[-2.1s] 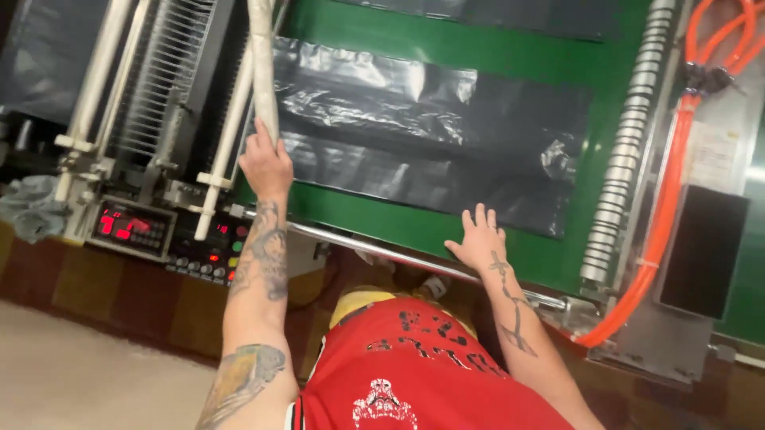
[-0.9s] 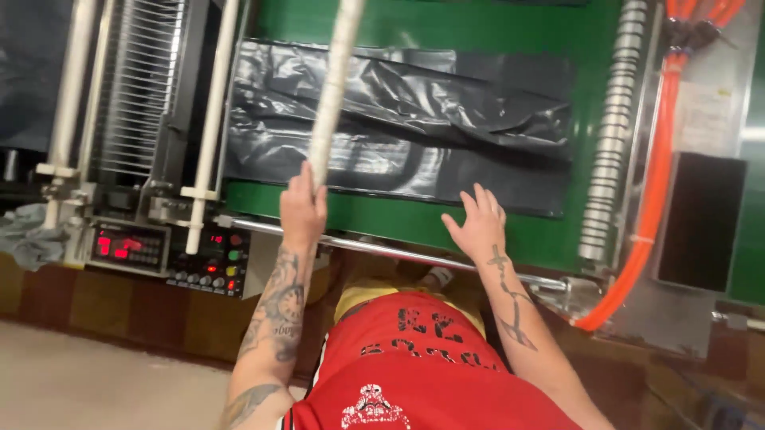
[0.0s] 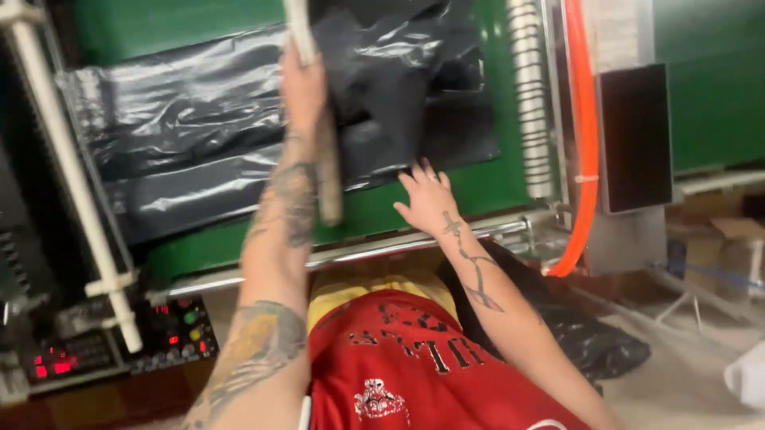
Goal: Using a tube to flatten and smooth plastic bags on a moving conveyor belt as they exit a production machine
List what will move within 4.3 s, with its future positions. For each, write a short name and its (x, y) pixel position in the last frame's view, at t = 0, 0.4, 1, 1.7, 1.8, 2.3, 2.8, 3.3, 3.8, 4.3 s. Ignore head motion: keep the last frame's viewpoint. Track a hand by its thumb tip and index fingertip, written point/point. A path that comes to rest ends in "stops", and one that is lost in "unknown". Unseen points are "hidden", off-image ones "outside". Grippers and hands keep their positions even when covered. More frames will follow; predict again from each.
long white wrapped tube: (304, 48) (366, 75) (143, 161) (327, 32) (388, 84) (291, 98) (106, 162) (265, 39) (346, 60) (100, 167)
left hand: (323, 57)/(296, 38) (370, 63)/(365, 40) (195, 203)/(154, 192) (333, 45)/(309, 20) (385, 43)/(373, 13) (294, 136)/(274, 109) (161, 198)/(114, 188) (283, 54)/(251, 34) (351, 64)/(342, 35) (142, 189)/(72, 153)
right hand: (398, 206)/(404, 180) (401, 198)/(406, 189) (387, 203)/(398, 172) (391, 207)/(403, 182) (394, 208)/(404, 192) (398, 188)/(405, 193) (389, 197)/(405, 168) (395, 201)/(406, 169) (399, 189)/(405, 184) (391, 193)/(401, 162)

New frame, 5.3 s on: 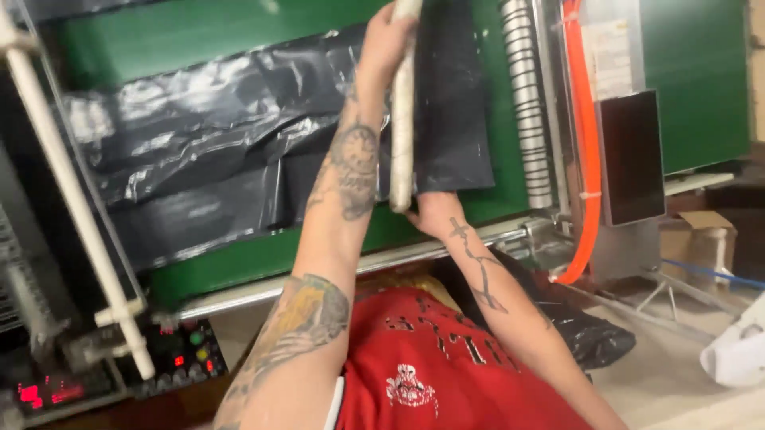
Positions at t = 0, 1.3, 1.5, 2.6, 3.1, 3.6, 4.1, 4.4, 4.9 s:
long white wrapped tube: (404, 60) (182, 50) (373, 24) (92, 151) (341, 29) (314, 94) (144, 174) (81, 127) (415, 34)
left hand: (408, 18)/(410, 11) (215, 85)/(172, 64) (382, 40)/(367, 23) (153, 195)/(97, 182) (326, 35)/(334, 39) (321, 142)/(298, 108) (196, 218)/(148, 209) (132, 162)/(74, 145) (417, 19)/(416, 4)
right hand: (404, 206)/(418, 189) (401, 206)/(409, 178) (404, 206)/(413, 185) (393, 211)/(400, 181) (399, 213)/(404, 186) (399, 192)/(408, 192) (383, 214)/(391, 181) (388, 215)/(395, 186) (401, 217)/(407, 195)

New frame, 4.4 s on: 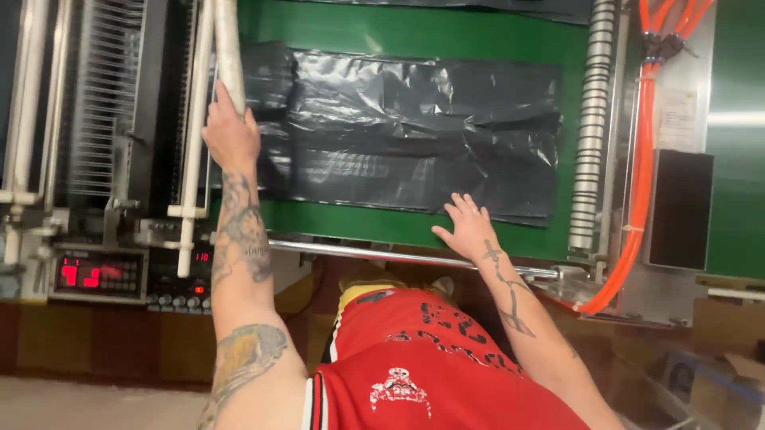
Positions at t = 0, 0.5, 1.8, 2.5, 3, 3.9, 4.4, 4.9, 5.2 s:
long white wrapped tube: (231, 72) (507, 87) (262, 90) (335, 141) (322, 130) (233, 81) (447, 118) (484, 87) (447, 72)
left hand: (250, 112)/(221, 82) (513, 76)/(515, 65) (280, 102)/(257, 82) (327, 216)/(309, 190) (324, 213)/(301, 190) (256, 121)/(224, 97) (442, 97)/(435, 88) (489, 94)/(485, 79) (439, 83)/(441, 87)
right hand: (434, 230)/(447, 209) (444, 236)/(456, 219) (443, 238)/(451, 216) (441, 252)/(461, 266) (442, 252)/(462, 266) (444, 252)/(464, 269) (448, 255)/(466, 269) (444, 250)/(460, 269) (447, 244)/(464, 263)

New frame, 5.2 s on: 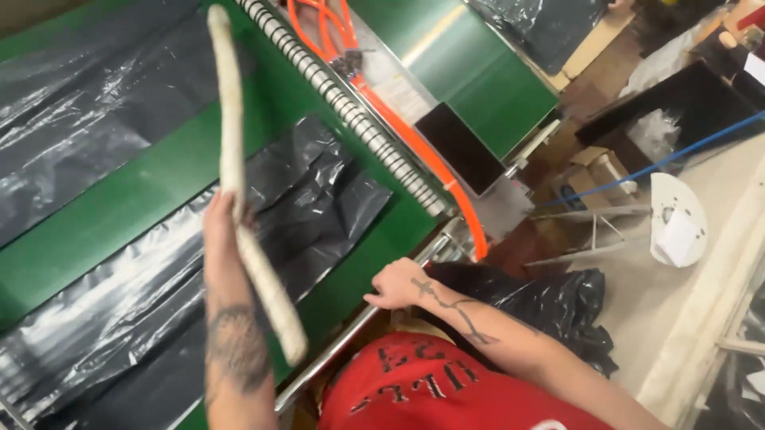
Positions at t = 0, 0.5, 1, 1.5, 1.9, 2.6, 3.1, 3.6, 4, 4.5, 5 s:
long white wrapped tube: (232, 179) (201, 321) (46, 393) (251, 155) (223, 238) (42, 396) (237, 194) (237, 236) (128, 378) (49, 306) (275, 159)
left hand: (235, 192)/(239, 193) (251, 376)/(214, 372) (125, 400)/(64, 419) (261, 163)/(239, 155) (240, 271)/(212, 254) (110, 396)/(51, 417) (224, 180)/(199, 162) (255, 263)/(229, 247) (193, 395)/(148, 406) (106, 318)/(54, 319) (272, 152)/(255, 145)
right hand: (366, 294)/(391, 292) (335, 285)/(325, 256) (343, 286)/(326, 256) (346, 284)/(335, 258) (338, 268)/(340, 260) (343, 281)/(334, 254) (349, 278)/(336, 255) (341, 269)/(344, 262) (337, 289)/(329, 257) (346, 288)/(334, 258) (349, 285)/(341, 263)

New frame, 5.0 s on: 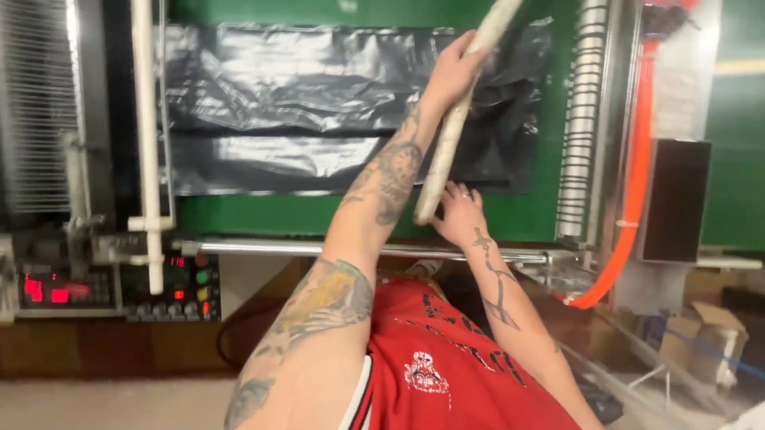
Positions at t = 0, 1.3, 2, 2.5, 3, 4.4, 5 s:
long white wrapped tube: (473, 60) (322, 22) (349, 107) (193, 99) (346, 16) (171, 42) (486, 47)
left hand: (480, 51)/(469, 31) (337, 62)/(314, 33) (345, 157)/(330, 128) (227, 158)/(196, 132) (351, 78)/(342, 64) (207, 103)/(174, 72) (487, 53)/(477, 33)
right hand: (427, 216)/(437, 193) (426, 213)/(438, 194) (425, 206)/(438, 212) (418, 217)/(435, 187) (421, 216)/(435, 188) (419, 218)/(432, 190) (423, 217)/(441, 197)

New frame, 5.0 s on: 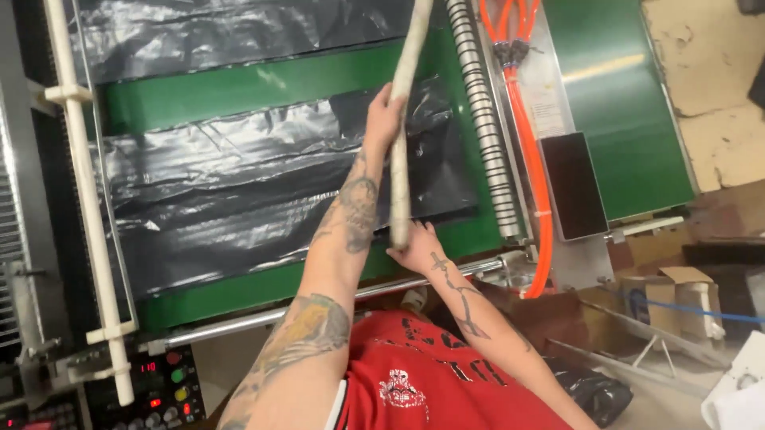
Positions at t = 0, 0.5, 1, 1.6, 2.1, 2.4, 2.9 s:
long white wrapped tube: (400, 93) (239, 202) (97, 184) (398, 102) (287, 209) (180, 214) (170, 126)
left hand: (403, 98)/(390, 84) (263, 270)/(238, 252) (147, 221)/(106, 207) (395, 96)/(385, 83) (292, 264)/(273, 240) (217, 256)/(184, 243) (204, 159)/(170, 140)

